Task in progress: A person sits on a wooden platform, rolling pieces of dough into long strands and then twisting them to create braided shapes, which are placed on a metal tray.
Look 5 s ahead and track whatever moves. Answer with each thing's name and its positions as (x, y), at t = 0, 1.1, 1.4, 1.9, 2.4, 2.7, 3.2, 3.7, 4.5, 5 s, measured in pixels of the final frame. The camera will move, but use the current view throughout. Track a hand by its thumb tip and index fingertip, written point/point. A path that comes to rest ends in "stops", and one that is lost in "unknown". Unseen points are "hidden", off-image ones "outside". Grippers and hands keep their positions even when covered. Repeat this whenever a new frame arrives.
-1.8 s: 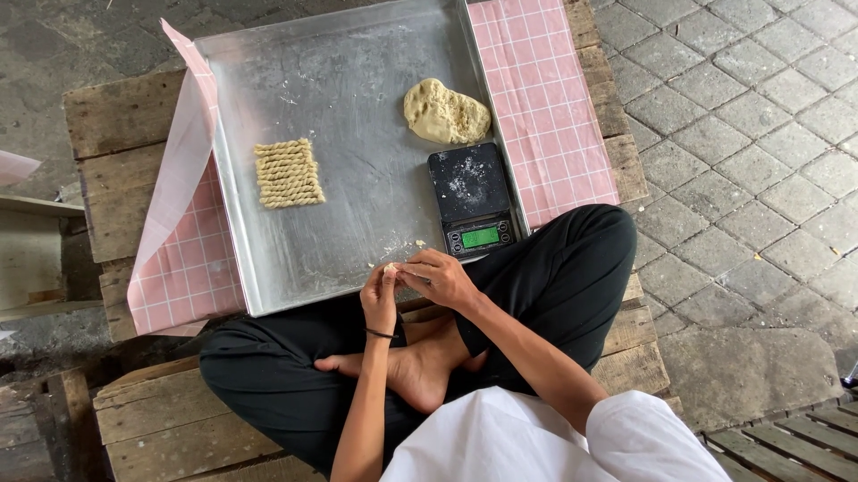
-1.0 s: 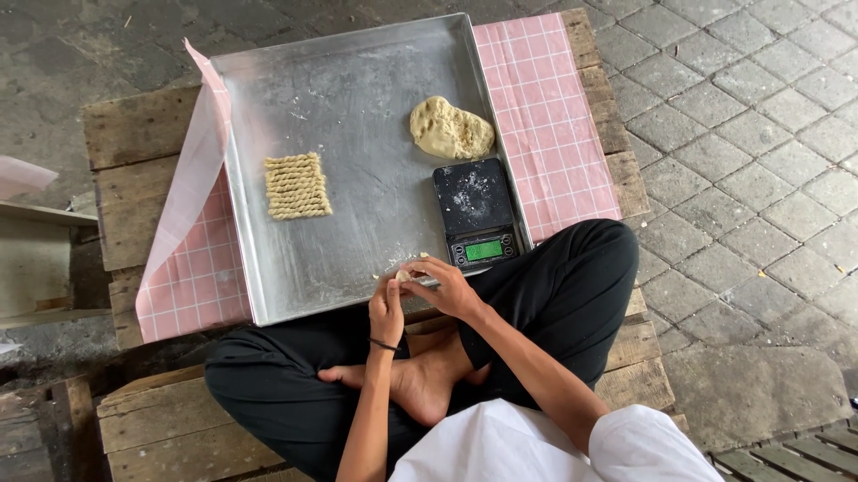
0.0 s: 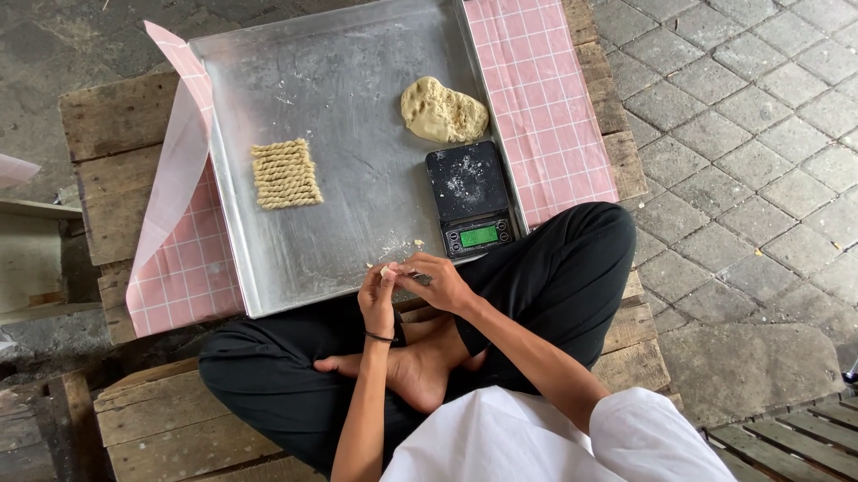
left hand: (388, 271)/(392, 262) (391, 266)/(395, 252) (397, 270)/(397, 259) (387, 269)/(391, 259) (389, 268)/(391, 262) (375, 269)/(384, 249) (382, 271)/(383, 247) (394, 271)/(392, 253) (394, 270)/(394, 256) (393, 270)/(390, 270)

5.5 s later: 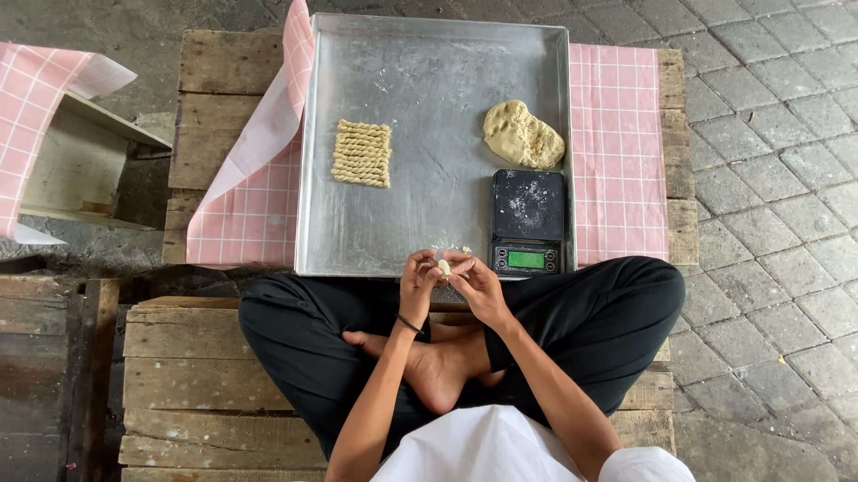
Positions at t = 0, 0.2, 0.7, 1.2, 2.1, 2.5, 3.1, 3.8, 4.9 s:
left hand: (439, 266)/(435, 253) (436, 263)/(436, 255) (449, 267)/(450, 256) (439, 267)/(442, 260) (433, 264)/(435, 260) (434, 261)/(438, 262) (448, 269)/(446, 253) (455, 276)/(456, 265) (442, 265)/(443, 261)

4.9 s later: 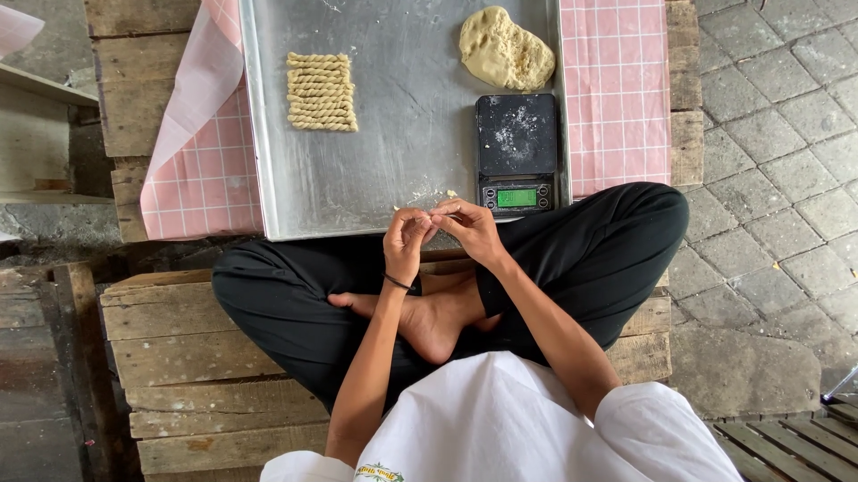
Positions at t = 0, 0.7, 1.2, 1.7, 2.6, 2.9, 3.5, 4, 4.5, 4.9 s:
left hand: (423, 216)/(425, 212) (427, 216)/(432, 207) (422, 217)/(422, 205) (426, 217)/(434, 213) (424, 215)/(430, 208) (418, 212)/(421, 202) (414, 215)/(416, 213) (419, 216)/(422, 210) (423, 216)/(408, 189) (423, 217)/(419, 197)
right hand: (432, 219)/(430, 209) (431, 223)/(437, 212) (432, 221)/(437, 213) (427, 234)/(438, 236) (427, 223)/(430, 220) (425, 223)/(429, 207) (426, 225)/(426, 206) (430, 223)/(428, 214) (433, 226)/(433, 221) (429, 222)/(433, 199)

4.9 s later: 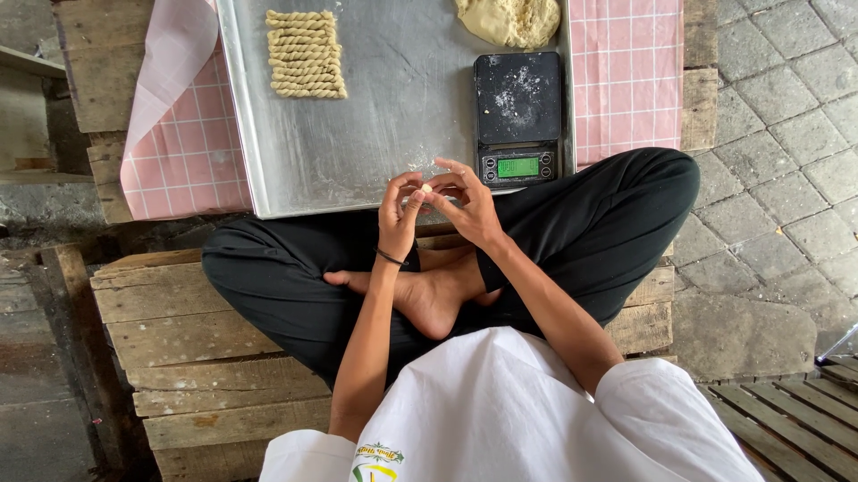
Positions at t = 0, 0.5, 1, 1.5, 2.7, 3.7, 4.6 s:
left hand: (420, 190)/(416, 169) (428, 188)/(430, 180) (421, 189)/(423, 171) (423, 192)/(418, 187) (425, 189)/(420, 179) (430, 193)/(425, 177) (422, 190)/(422, 186)
right hand: (426, 195)/(430, 171) (430, 186)/(432, 179) (432, 188)/(431, 181) (429, 185)/(429, 179) (429, 196)/(430, 191) stops

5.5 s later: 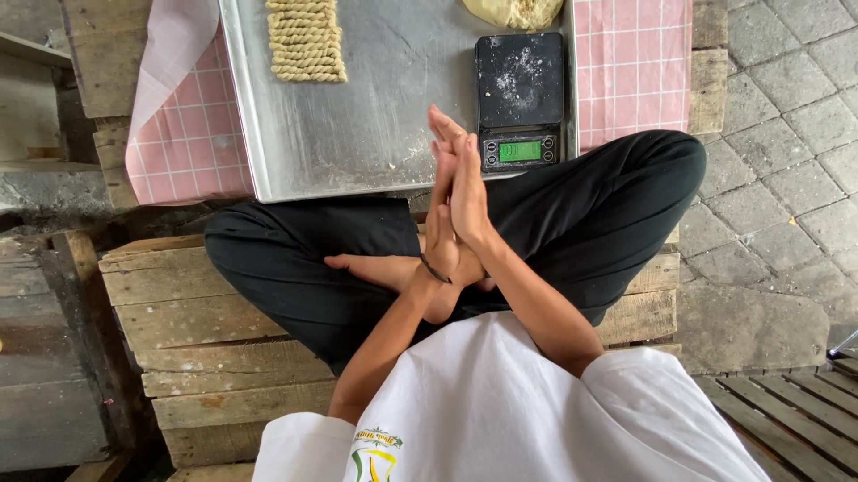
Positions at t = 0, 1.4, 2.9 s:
left hand: (435, 151)/(443, 115) (493, 293)/(463, 167) (488, 263)/(481, 162)
right hand: (433, 178)/(417, 146) (526, 161)/(471, 100) (506, 189)/(469, 112)

